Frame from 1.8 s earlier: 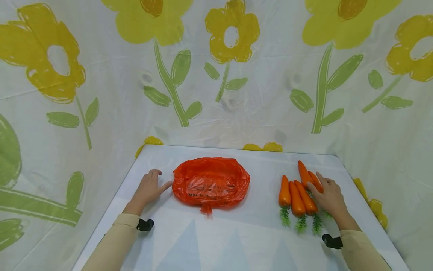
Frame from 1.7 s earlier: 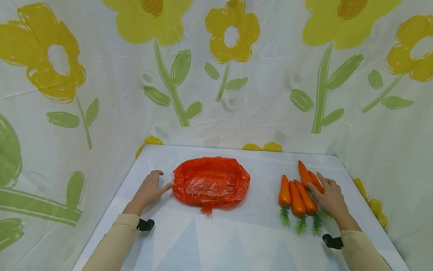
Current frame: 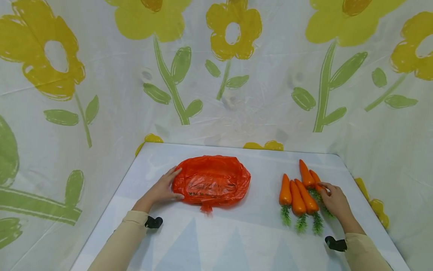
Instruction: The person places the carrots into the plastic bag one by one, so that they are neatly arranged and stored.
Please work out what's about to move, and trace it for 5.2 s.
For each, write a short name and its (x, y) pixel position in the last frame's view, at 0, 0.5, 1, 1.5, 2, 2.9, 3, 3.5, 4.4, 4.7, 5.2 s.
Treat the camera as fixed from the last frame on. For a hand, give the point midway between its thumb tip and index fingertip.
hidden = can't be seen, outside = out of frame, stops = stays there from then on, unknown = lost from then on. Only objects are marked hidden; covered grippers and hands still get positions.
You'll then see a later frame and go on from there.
orange carrot with green leaves: (317, 181) (321, 187) (321, 187) (323, 187) (324, 187) (321, 184) (320, 184) (314, 182) (307, 181) (304, 182) (299, 181)
right hand: (320, 188) (320, 190) (321, 190) (322, 190) (323, 189) (320, 187) (319, 187) (314, 185) (306, 185) (303, 185) (299, 185)

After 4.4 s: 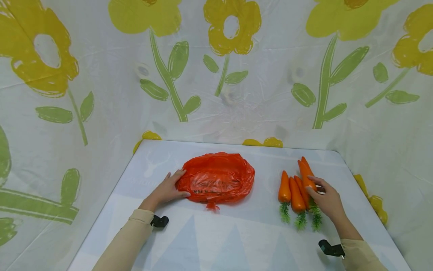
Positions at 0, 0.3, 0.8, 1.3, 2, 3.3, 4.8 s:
red plastic bag: (216, 178) (217, 178) (218, 178) hidden hidden hidden (227, 180)
orange carrot with green leaves: (307, 178) (304, 179) (299, 178) (294, 178) (285, 178) (274, 176) (264, 173)
right hand: (306, 182) (304, 182) (299, 182) (294, 181) (286, 181) (273, 180) (263, 177)

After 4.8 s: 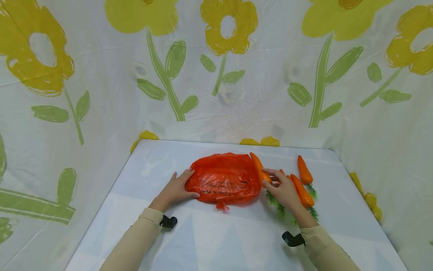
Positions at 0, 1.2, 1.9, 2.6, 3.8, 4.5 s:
orange carrot with green leaves: (262, 172) (249, 176) (242, 177) (234, 179) (222, 179) (215, 179)
right hand: (261, 176) (248, 181) (242, 181) (234, 182) (221, 182) (212, 182)

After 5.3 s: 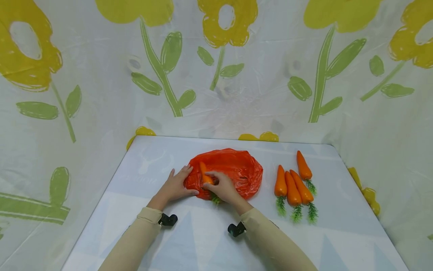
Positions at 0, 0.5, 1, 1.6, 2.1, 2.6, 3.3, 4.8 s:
right hand: (202, 180) (201, 181) (201, 181) (204, 180) (212, 177) (217, 177) (224, 175) (240, 172)

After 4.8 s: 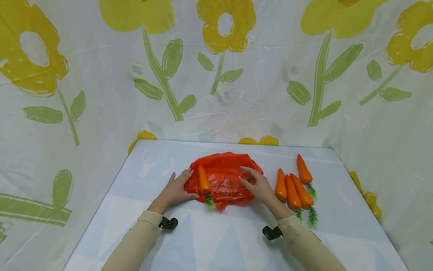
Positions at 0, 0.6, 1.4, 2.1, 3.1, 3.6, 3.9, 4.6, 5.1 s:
right hand: (240, 175) (246, 174) (256, 172) (263, 173) (279, 172) (286, 172) (291, 171) (299, 172) (302, 170)

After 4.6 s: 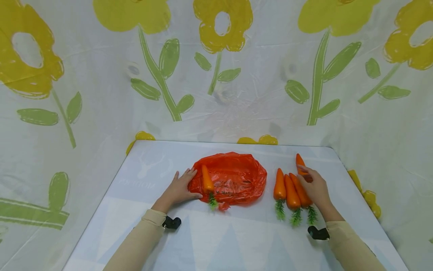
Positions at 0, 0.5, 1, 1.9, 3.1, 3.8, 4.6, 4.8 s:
orange carrot with green leaves: (302, 167) (302, 168) (302, 169) (302, 169) (306, 173) (310, 177) stops
right hand: (298, 171) (301, 170) (304, 171) (301, 172) (305, 177) (310, 183) (312, 185) unknown

